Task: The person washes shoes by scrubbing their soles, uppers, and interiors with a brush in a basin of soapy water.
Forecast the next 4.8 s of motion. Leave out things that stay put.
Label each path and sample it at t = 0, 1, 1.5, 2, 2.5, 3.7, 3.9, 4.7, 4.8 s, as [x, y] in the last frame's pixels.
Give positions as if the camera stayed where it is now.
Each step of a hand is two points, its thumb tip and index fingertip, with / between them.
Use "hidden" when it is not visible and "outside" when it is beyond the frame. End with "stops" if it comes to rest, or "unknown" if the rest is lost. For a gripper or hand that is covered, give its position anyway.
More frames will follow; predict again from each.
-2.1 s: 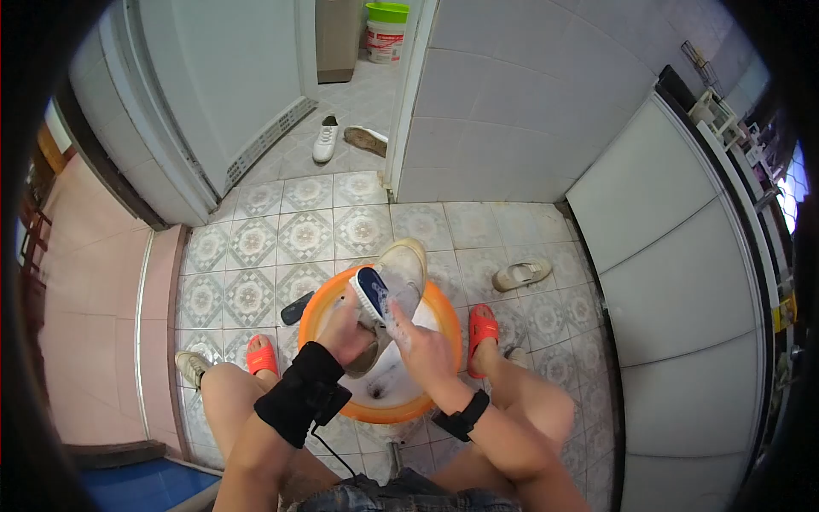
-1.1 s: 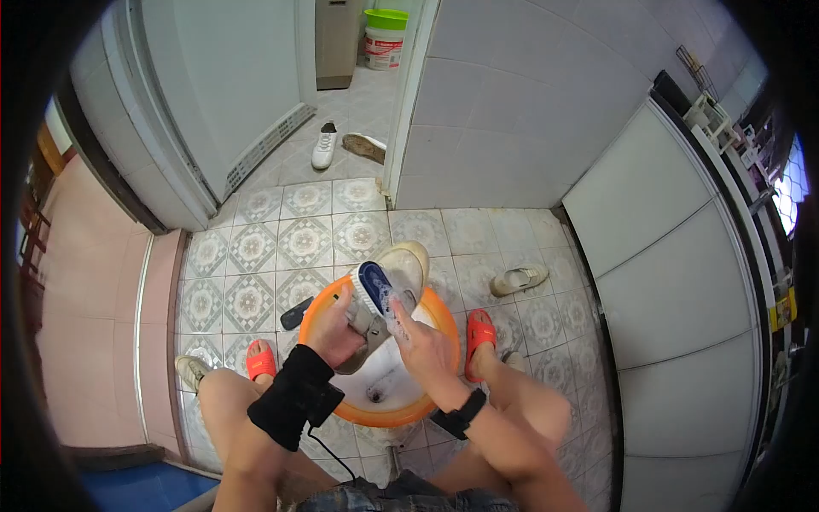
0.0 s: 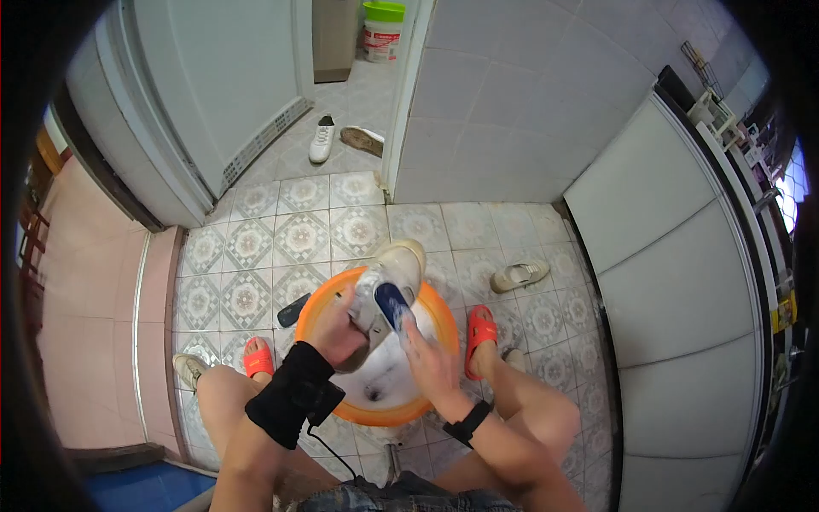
white strap sneaker: [381, 297] [390, 294] [379, 291] [344, 310] [343, 307] [336, 309] [335, 306] [357, 309] [349, 313]
blue and white scrub brush: [394, 310] [378, 299] [428, 269] [391, 302] [374, 315] [369, 322] [378, 308] [435, 267] [392, 290]
left hand: [349, 283]/[380, 285] [354, 283]/[381, 284] [370, 292]/[383, 291] [387, 328]/[382, 323] [380, 332]/[382, 324] [365, 340]/[364, 338] [368, 332]/[370, 323] [383, 324]/[384, 311] [384, 329]/[385, 313]
right hand: [405, 341]/[405, 315] [395, 339]/[393, 311] [428, 313]/[432, 288] [420, 333]/[417, 306] [413, 340]/[409, 310] [406, 354]/[396, 326] [417, 339]/[415, 311] [436, 314]/[434, 287] [428, 323]/[424, 296]

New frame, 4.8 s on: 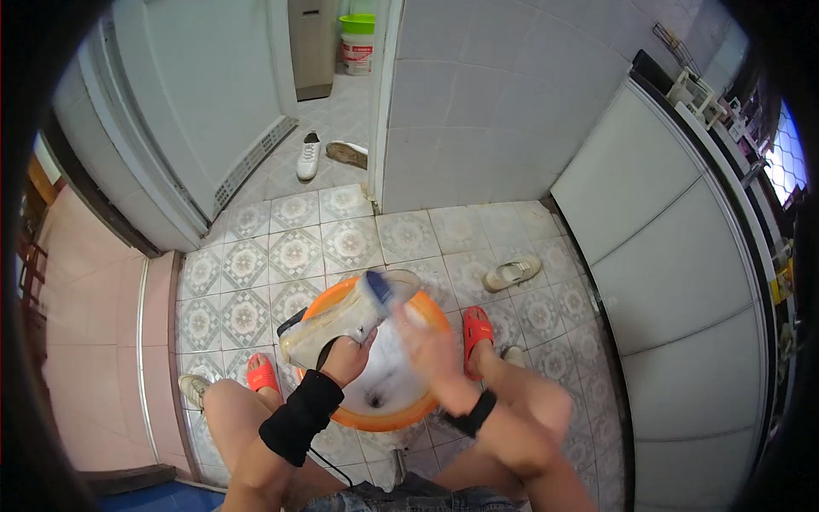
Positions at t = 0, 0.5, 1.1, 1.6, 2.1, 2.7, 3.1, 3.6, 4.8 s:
white strap sneaker: [340, 320] [344, 318] [337, 319] [337, 317] [341, 316] [335, 306] [343, 306] [364, 303] [354, 318]
blue and white scrub brush: [379, 296] [395, 283] [370, 302] [394, 285] [393, 291] [365, 310] [395, 280] [361, 318] [373, 305]
left hand: [374, 333]/[374, 318] [373, 329]/[374, 318] [369, 330]/[370, 319] [371, 328]/[373, 319] [374, 327]/[375, 317] [366, 323]/[365, 314] [368, 325]/[370, 314] [358, 321]/[364, 314] [324, 298]/[356, 295]
right hand: [416, 324]/[409, 298] [412, 325]/[411, 296] [404, 334]/[404, 308] [411, 323]/[411, 294] [410, 327]/[410, 299] [394, 341]/[391, 311] [405, 328]/[403, 297] [387, 346]/[387, 315] [388, 345]/[388, 312]

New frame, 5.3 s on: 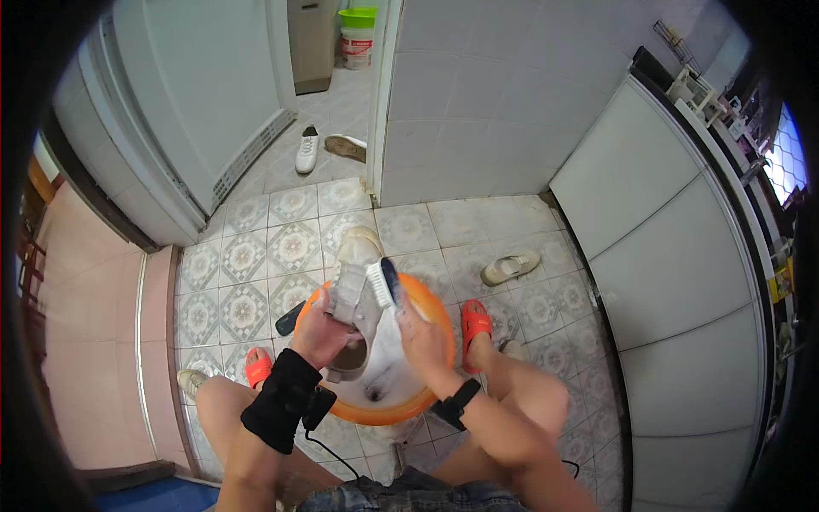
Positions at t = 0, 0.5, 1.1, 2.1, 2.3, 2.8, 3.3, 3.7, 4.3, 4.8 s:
white strap sneaker: [354, 301] [360, 304] [365, 311] [335, 345] [338, 351] [312, 285] stops
blue and white scrub brush: [386, 285] [401, 275] [378, 285] [428, 335] [433, 342] [424, 365] [418, 336] [407, 288] [365, 274] [352, 289]
orange plastic basin: [375, 348] [375, 348] [375, 348] [375, 348] [375, 348] [374, 346] [359, 321] [336, 287] stops
left hand: [322, 289]/[352, 285] [325, 288]/[360, 289] [338, 294]/[367, 294] [334, 370]/[329, 355] [335, 360]/[331, 351] [330, 365]/[323, 365] [303, 336]/[295, 333] [313, 325]/[299, 322] [303, 311]/[296, 310] [286, 304]/[281, 296]
right hand: [390, 333]/[389, 302] [407, 302]/[417, 276] [391, 328]/[393, 293] [426, 353]/[435, 350] [433, 359]/[442, 357] [421, 376]/[417, 379] [409, 347]/[411, 353] [397, 298]/[398, 304] [359, 288]/[359, 296] [343, 305]/[339, 310]

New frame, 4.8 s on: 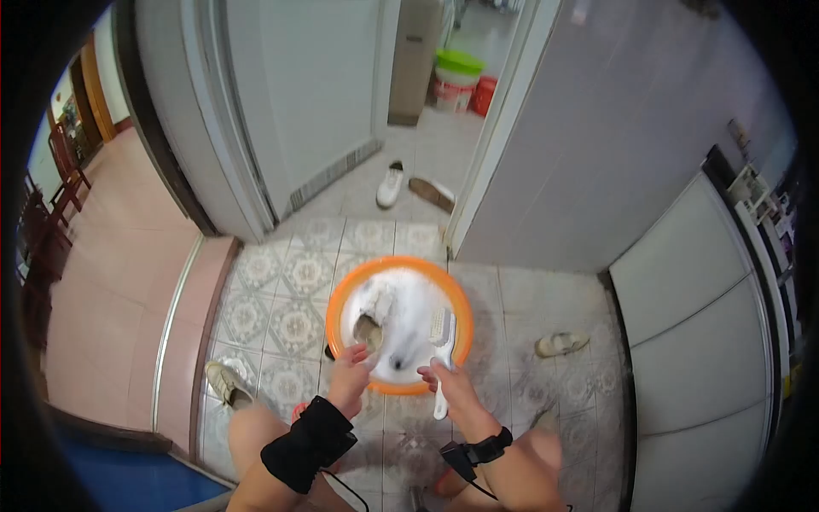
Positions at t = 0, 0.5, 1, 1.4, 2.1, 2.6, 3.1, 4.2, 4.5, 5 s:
blue and white scrub brush: [443, 346] [419, 329] [424, 343] [548, 399] [588, 384] [568, 337] [531, 285] [265, 418] [260, 429] [256, 322]
cream lace-up sneaker: [229, 385] [229, 385] [229, 385] [229, 385] [229, 385] [229, 385] [229, 385] [229, 385] [227, 384] [221, 307]
cream lace-up sneaker: [544, 421] [544, 421] [544, 421] [544, 421] [548, 394] [526, 349] [498, 296] [258, 276] stops
cream lace-up sneaker: [562, 343] [562, 343] [562, 343] [562, 343] [562, 343] [557, 344] [516, 351] [286, 250] stops
left hand: [381, 349]/[370, 337] [389, 339]/[377, 330] [377, 383]/[369, 377] [383, 401]/[377, 395] [425, 393]/[423, 393] [418, 367]/[416, 367] [429, 388]/[425, 390] [341, 421]/[335, 415] [340, 426]/[343, 433] [345, 407]/[342, 409]
right hand: [432, 360]/[423, 362] [411, 344]/[411, 348] [423, 359]/[427, 363] [539, 411]/[541, 424] [560, 398]/[561, 397] [555, 355]/[555, 357] [513, 307]/[521, 304] [271, 400]/[273, 400] [260, 412]/[262, 413] [276, 309]/[278, 308]

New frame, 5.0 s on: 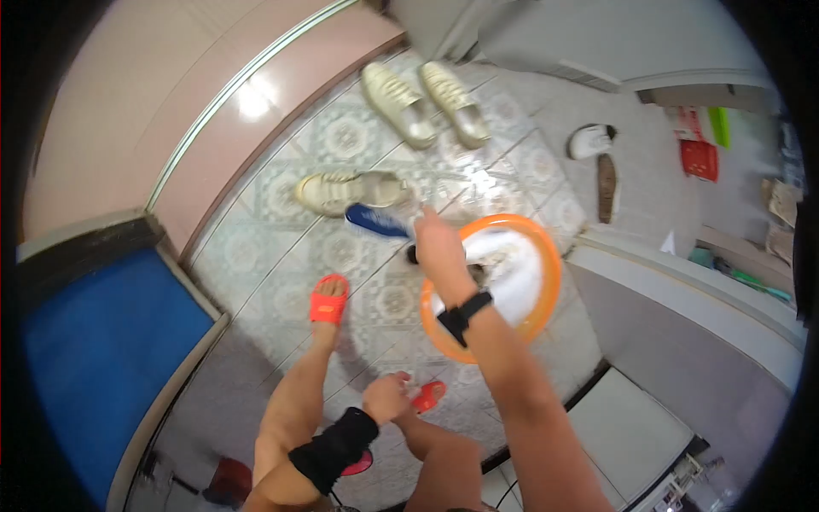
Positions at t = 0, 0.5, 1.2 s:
blue and white scrub brush: [380, 223] [580, 459] outside
cream lace-up sneaker: [351, 192] [402, 174] [402, 174]
left hand: [417, 392]/[406, 379] [575, 387]/[572, 360] unknown
right hand: [421, 234]/[422, 230] [575, 489]/[581, 486] outside

